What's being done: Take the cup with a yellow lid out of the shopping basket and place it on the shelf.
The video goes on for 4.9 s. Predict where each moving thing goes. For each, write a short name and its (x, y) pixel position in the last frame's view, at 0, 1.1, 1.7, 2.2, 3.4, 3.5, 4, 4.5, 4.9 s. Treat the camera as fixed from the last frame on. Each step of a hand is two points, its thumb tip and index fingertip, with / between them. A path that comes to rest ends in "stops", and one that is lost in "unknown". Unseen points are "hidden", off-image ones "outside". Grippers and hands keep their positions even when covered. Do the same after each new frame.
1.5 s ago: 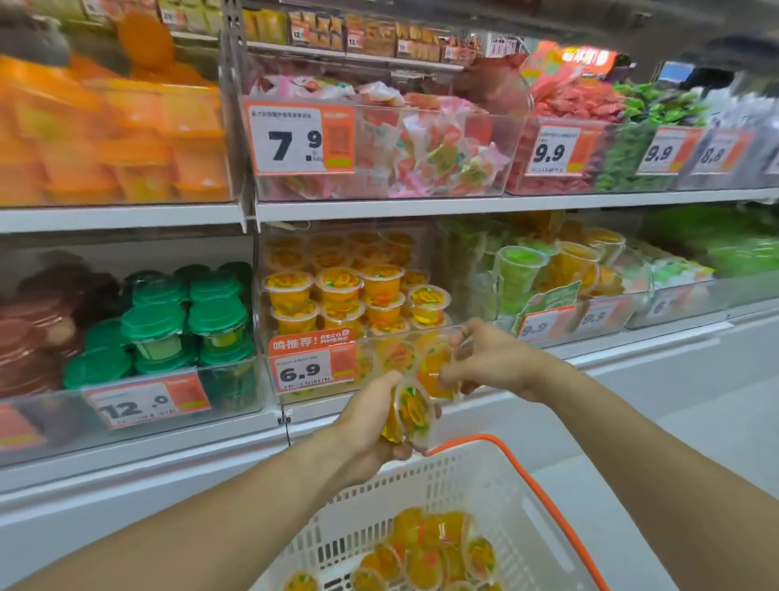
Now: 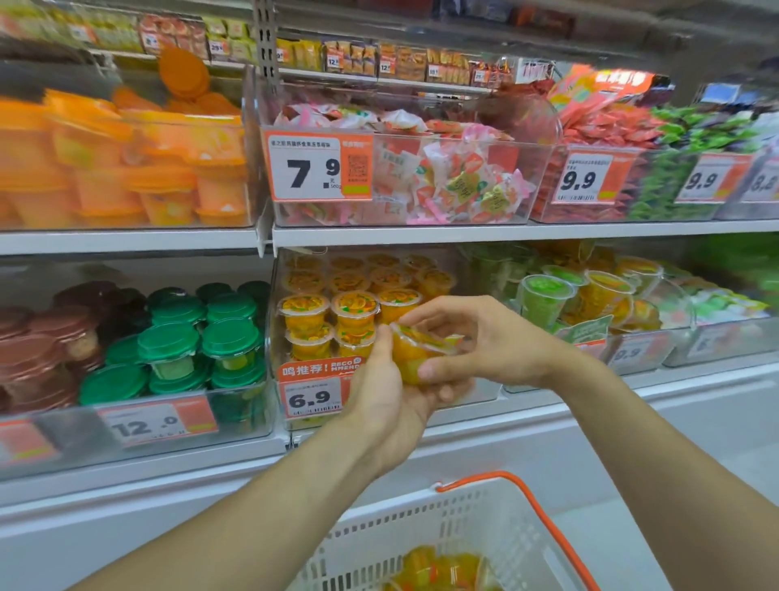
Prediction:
yellow-lidded jelly cup: (420, 351) (447, 308) stops
yellow-lidded jelly cup: hidden hidden outside outside outside (408, 506) (317, 325) (298, 358) (301, 355)
yellow-lidded jelly cup: hidden hidden outside outside (329, 544) (331, 498) (332, 462) (354, 475) (344, 461)
left hand: (387, 319)/(446, 326) (408, 397)/(417, 399) (388, 506)/(388, 523) outside (345, 515)/(349, 537) (346, 473)/(350, 483) (340, 434)/(335, 440) (367, 450)/(354, 457) (354, 435)/(349, 439)
right hand: (419, 375)/(402, 327) (436, 343)/(450, 293) (441, 353)/(450, 361) outside outside/(382, 574) (407, 508)/(394, 475) (325, 323)/(313, 288) (303, 339)/(297, 326) (307, 316)/(314, 334)

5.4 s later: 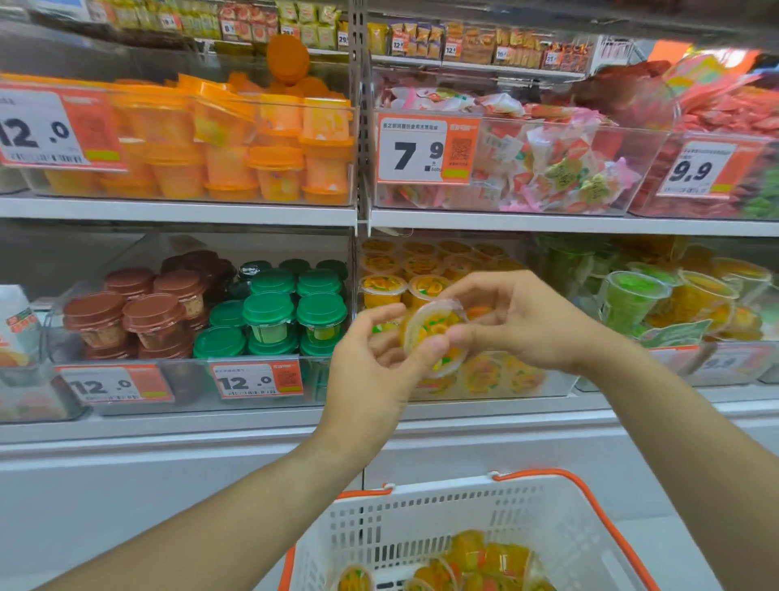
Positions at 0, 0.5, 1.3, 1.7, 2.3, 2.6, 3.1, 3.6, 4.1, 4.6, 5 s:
yellow-lidded jelly cup: (436, 338) (447, 321) (436, 332) stops
yellow-lidded jelly cup: outside outside outside outside outside outside outside (486, 516) (464, 359) (492, 334) (488, 335)
yellow-lidded jelly cup: outside outside outside outside outside outside (365, 587) (380, 551) (439, 420) (451, 418) (459, 394)
left hand: (443, 343)/(413, 308) (409, 357)/(397, 305) (413, 370)/(403, 318) (439, 412)/(441, 410) outside/(350, 586) outside/(354, 564) outside/(342, 581) (436, 511)/(418, 565) (463, 355)/(456, 374) (469, 387)/(447, 375) (479, 372)/(468, 364)
right hand: (449, 338)/(437, 310) (467, 297)/(463, 299) (444, 329)/(450, 317) (483, 339)/(495, 371) outside outside outside (472, 492)/(466, 501) (477, 350)/(464, 342) (497, 321)/(490, 313) (499, 318)/(493, 302)

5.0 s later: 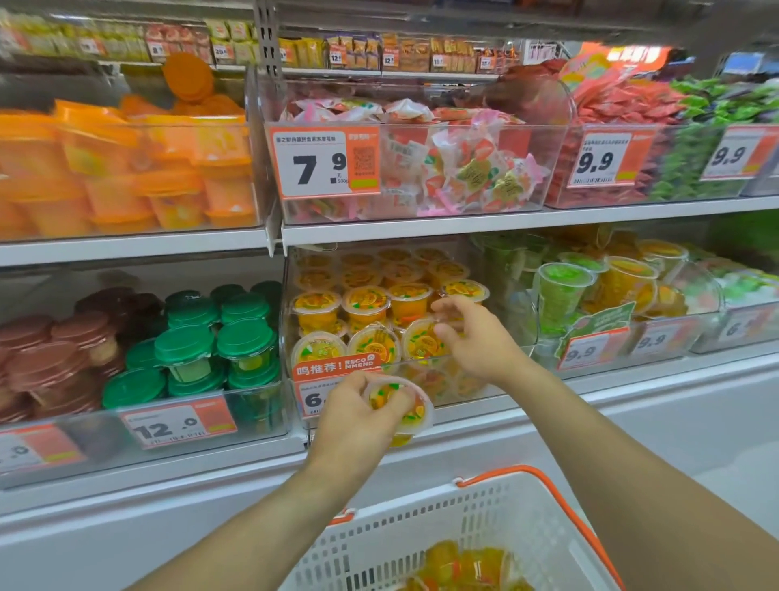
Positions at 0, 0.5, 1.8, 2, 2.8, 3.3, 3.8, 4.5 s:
yellow-lidded jelly cup: (398, 408) (400, 366) (476, 336) stops
yellow-lidded jelly cup: hidden hidden hidden hidden outside outside (431, 456) (344, 298)
yellow-lidded jelly cup: outside outside outside outside outside outside (381, 546) (316, 426)
left hand: (411, 384)/(401, 377) (414, 342)/(417, 329) (398, 395)/(398, 360) (435, 489)/(431, 484) outside outside (435, 501)/(434, 494) (342, 391)/(344, 381)
right hand: (436, 324)/(429, 308) (416, 375)/(400, 341) (514, 288)/(513, 298) (483, 357)/(496, 388) outside outside (426, 493)/(432, 436) (321, 315)/(358, 272)

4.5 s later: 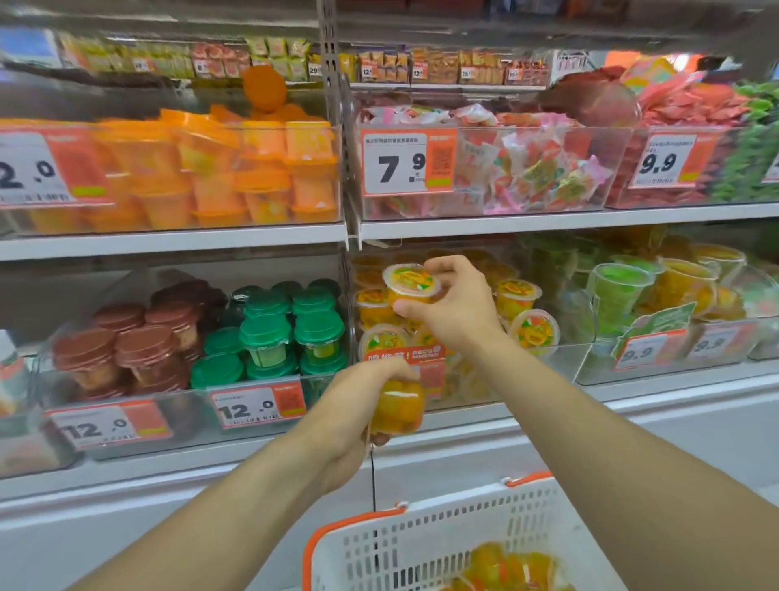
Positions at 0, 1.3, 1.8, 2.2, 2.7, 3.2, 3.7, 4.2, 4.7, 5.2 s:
yellow-lidded jelly cup: (411, 290) (412, 258) (406, 261) (400, 265) (387, 271) hidden hidden hidden hidden hidden
yellow-lidded jelly cup: (397, 406) (398, 386) (412, 375) (423, 366) (417, 334) (404, 272) (381, 265) stops
left hand: (424, 373)/(419, 365) (417, 339)/(403, 347) unknown
right hand: (391, 305)/(424, 266) (412, 267)/(432, 254) unknown

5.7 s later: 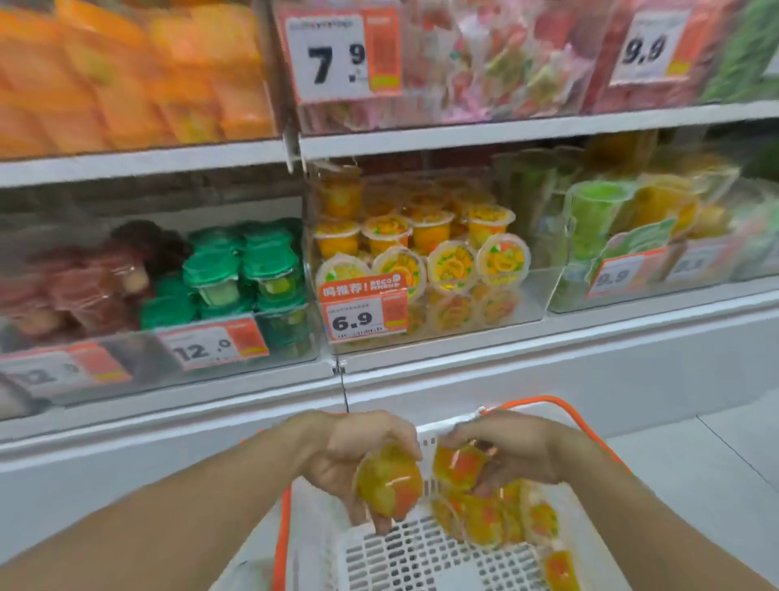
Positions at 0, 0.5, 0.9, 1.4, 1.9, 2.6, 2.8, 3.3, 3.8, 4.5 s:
yellow-lidded jelly cup: (459, 464) (380, 226) (340, 207) stops
yellow-lidded jelly cup: (388, 481) (364, 400) (357, 366) (355, 364) (386, 294) (411, 186) (398, 181) (382, 179) (385, 188) (385, 188)
left hand: (421, 462)/(409, 503) (389, 420)/(378, 388) (379, 396)/(370, 349) (384, 386)/(368, 340) (433, 260)/(409, 263) (396, 275)/(380, 256) (386, 285)/(378, 269) (371, 287)/(366, 283) (430, 487)/(418, 493) (472, 509)/(442, 480)
right hand: (439, 453)/(448, 458) (351, 239)/(380, 198) (320, 206)/(372, 183) (330, 219)/(377, 186) (404, 334)/(394, 272) (393, 199)/(425, 174) (385, 182)/(415, 162) (396, 171)/(414, 155) (476, 396)/(479, 392) (554, 581)/(549, 553)

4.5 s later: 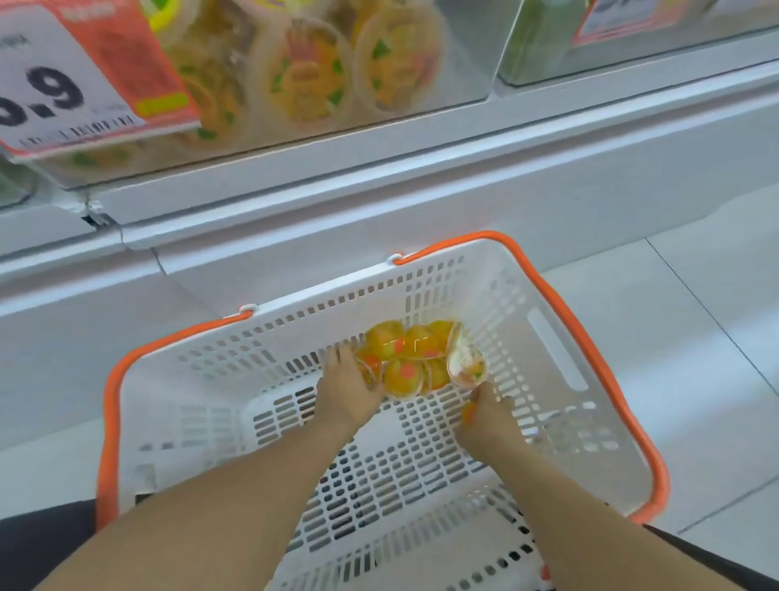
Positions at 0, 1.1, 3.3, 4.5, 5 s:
yellow-lidded jelly cup: (470, 413) (390, 355) outside outside outside
yellow-lidded jelly cup: (366, 367) (314, 384) (99, 97) outside outside
left hand: (391, 373)/(359, 344) (304, 354)/(340, 391) outside/(174, 40) outside (291, 347)/(271, 377)
right hand: (474, 426)/(473, 399) (362, 365)/(395, 315) outside outside (279, 172)/(279, 169)

